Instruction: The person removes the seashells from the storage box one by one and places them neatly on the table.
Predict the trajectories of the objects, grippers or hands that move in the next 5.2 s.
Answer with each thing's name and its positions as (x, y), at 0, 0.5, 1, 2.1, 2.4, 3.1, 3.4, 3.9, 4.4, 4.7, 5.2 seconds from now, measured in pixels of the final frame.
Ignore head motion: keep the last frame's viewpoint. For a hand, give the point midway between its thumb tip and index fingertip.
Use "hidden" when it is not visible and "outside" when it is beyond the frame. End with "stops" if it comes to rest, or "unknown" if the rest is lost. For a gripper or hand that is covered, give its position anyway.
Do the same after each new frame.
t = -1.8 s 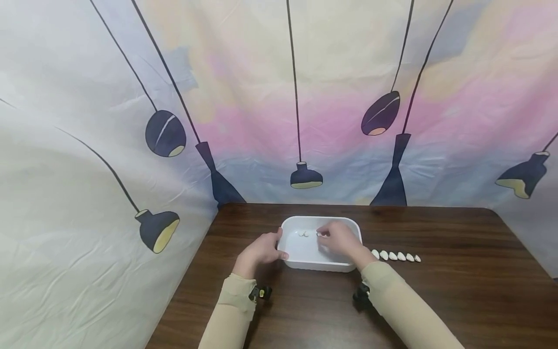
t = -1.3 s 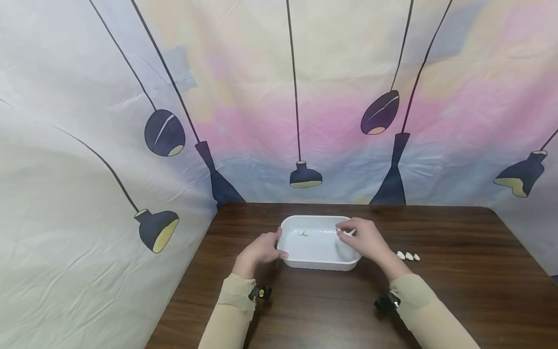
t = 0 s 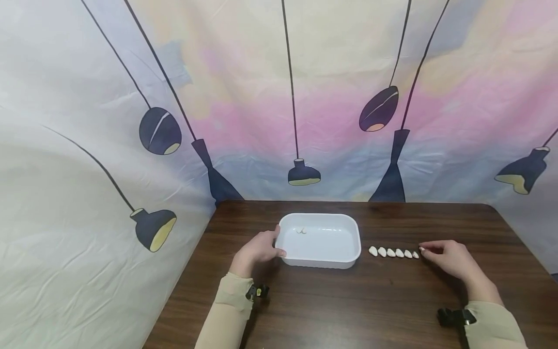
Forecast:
right hand: (416, 250) (417, 255) (417, 255) (418, 253) (414, 235) (319, 234) (304, 238) (299, 234) (295, 236) stops

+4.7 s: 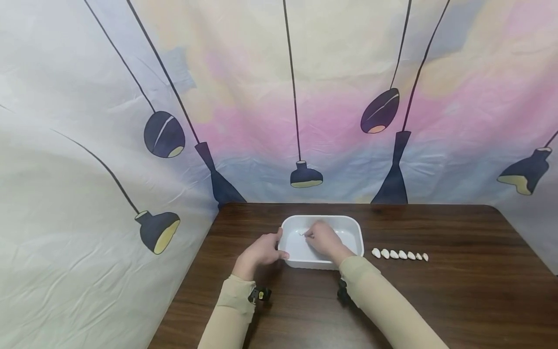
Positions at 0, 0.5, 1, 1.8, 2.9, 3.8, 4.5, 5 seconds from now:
small white seashell: (306, 234) (306, 234) (306, 235) (304, 240) (309, 233) (378, 229) (426, 245) (392, 239)
right hand: (299, 239) (300, 241) (299, 241) (295, 244) (300, 237) (369, 230) (418, 246) (425, 251)

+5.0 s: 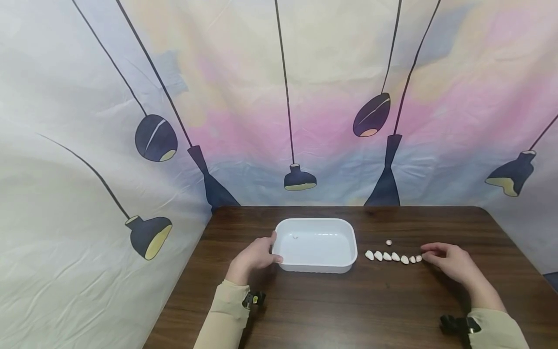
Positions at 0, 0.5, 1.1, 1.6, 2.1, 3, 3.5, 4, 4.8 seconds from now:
small white seashell: (389, 242) (389, 242) (380, 238) (382, 237) (429, 252) (430, 259) stops
right hand: (417, 253) (413, 250) (373, 239) (376, 237) (423, 252) (422, 260) (419, 259) (406, 237) (289, 241)

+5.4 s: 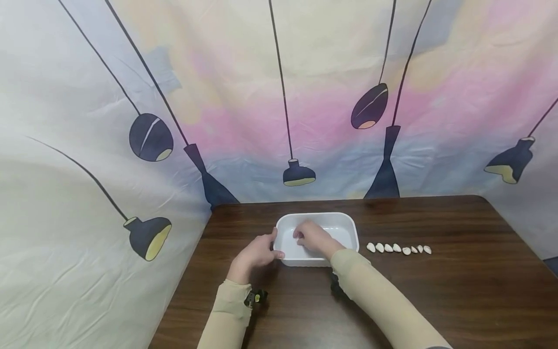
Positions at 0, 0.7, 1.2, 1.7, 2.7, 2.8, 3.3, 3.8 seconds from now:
small white seashell: (297, 236) (298, 238) (299, 235) (300, 236) (380, 226) (394, 228) (435, 242) hidden
right hand: (289, 242) (290, 242) (290, 240) (291, 242) (373, 227) (387, 229) (428, 243) unknown

